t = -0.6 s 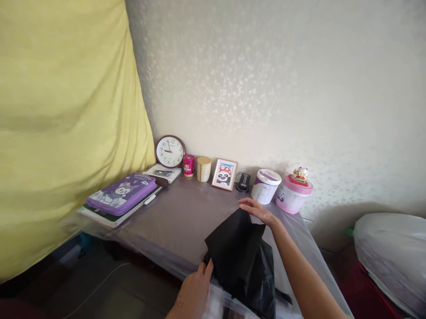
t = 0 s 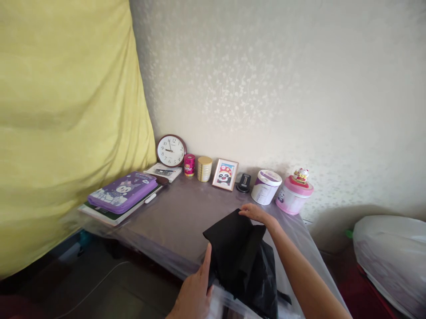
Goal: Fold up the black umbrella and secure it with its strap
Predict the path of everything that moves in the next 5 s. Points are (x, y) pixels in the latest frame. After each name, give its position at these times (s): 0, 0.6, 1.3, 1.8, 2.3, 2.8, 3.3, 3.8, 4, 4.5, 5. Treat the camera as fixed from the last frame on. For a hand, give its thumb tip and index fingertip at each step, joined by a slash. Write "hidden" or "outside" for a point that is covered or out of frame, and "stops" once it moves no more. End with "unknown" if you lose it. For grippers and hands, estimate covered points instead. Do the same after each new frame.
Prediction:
left hand: (208, 288)/(208, 248) (209, 291)/(214, 257) (210, 288)/(214, 258) (208, 290)/(214, 258) (208, 288)/(212, 258) (207, 288)/(212, 258) (208, 291)/(212, 259) (210, 288)/(211, 255) (210, 290)/(217, 256) stops
right hand: (240, 213)/(242, 216) (237, 213)/(237, 212) (232, 224)/(232, 222) (242, 219)/(240, 217) (280, 240)/(275, 235) (272, 260)/(263, 256) (252, 230)/(247, 229) (227, 223)/(225, 223) (225, 224)/(222, 224) (230, 243)/(225, 241) (240, 220)/(237, 215)

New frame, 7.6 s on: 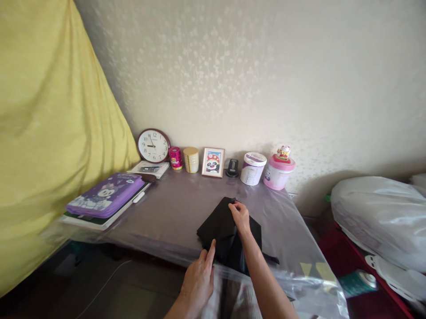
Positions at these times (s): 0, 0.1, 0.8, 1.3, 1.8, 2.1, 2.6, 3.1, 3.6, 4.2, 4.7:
right hand: (230, 204)/(231, 208) (230, 204)/(229, 208) (217, 221)/(213, 219) (227, 222)/(222, 219) (231, 205)/(227, 202) (203, 238)/(203, 243) (234, 206)/(231, 202) (263, 227)/(261, 228) (256, 227)/(256, 230) (246, 211)/(244, 209) (230, 208)/(232, 203)

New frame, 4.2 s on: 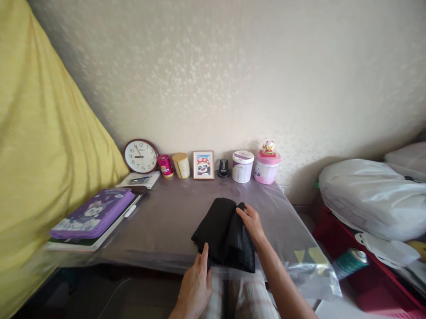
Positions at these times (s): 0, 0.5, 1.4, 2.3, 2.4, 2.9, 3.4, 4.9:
left hand: (206, 269)/(206, 245) (207, 269)/(204, 245) (207, 269)/(206, 243) (207, 267)/(206, 244) (207, 267)/(206, 243) (204, 263)/(203, 241) (203, 261)/(202, 238) (204, 267)/(205, 242)
right hand: (237, 208)/(237, 206) (223, 208)/(225, 203) (223, 209)/(219, 206) (247, 207)/(245, 205) (255, 216)/(252, 216) (246, 228)/(241, 226) (229, 255)/(224, 245) (237, 213)/(239, 209)

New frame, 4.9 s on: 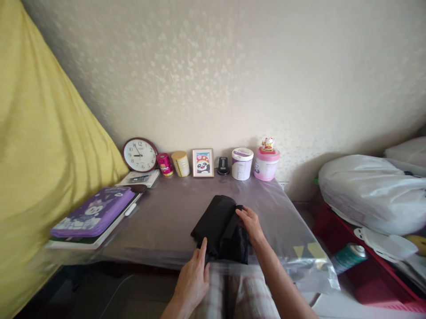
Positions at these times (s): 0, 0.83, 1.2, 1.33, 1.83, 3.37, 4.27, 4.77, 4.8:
right hand: (236, 210)/(238, 206) (221, 210)/(225, 198) (219, 232)/(213, 228) (220, 231)/(214, 225) (214, 226)/(210, 224) (231, 247)/(226, 245) (239, 215)/(239, 213) (227, 208)/(231, 203) (226, 208)/(230, 203)

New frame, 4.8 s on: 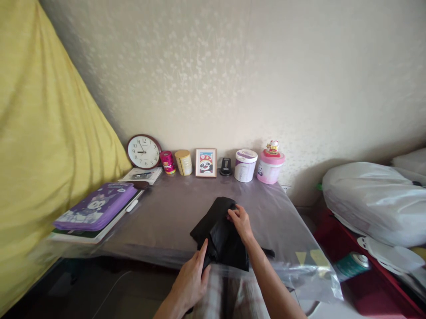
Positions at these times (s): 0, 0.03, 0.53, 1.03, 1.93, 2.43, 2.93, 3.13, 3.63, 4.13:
right hand: (229, 210)/(234, 205) (229, 210)/(233, 204) (221, 226)/(217, 222) (234, 205)/(230, 201) (253, 219)/(249, 219) (245, 216)/(245, 216) (244, 213)/(245, 212) (239, 209)/(240, 207) (226, 214)/(226, 206) (221, 230)/(220, 222)

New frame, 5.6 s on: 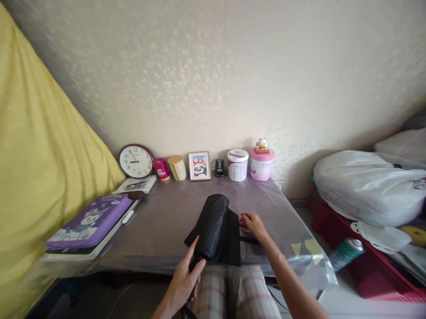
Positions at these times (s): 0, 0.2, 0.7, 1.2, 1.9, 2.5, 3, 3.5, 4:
right hand: (244, 216)/(240, 216) (239, 215)/(235, 214) (218, 260)/(215, 259) (242, 217)/(239, 218) (238, 210)/(236, 212) (226, 212)/(227, 206) (207, 245)/(207, 227) (216, 242)/(209, 236) (223, 211)/(218, 206)

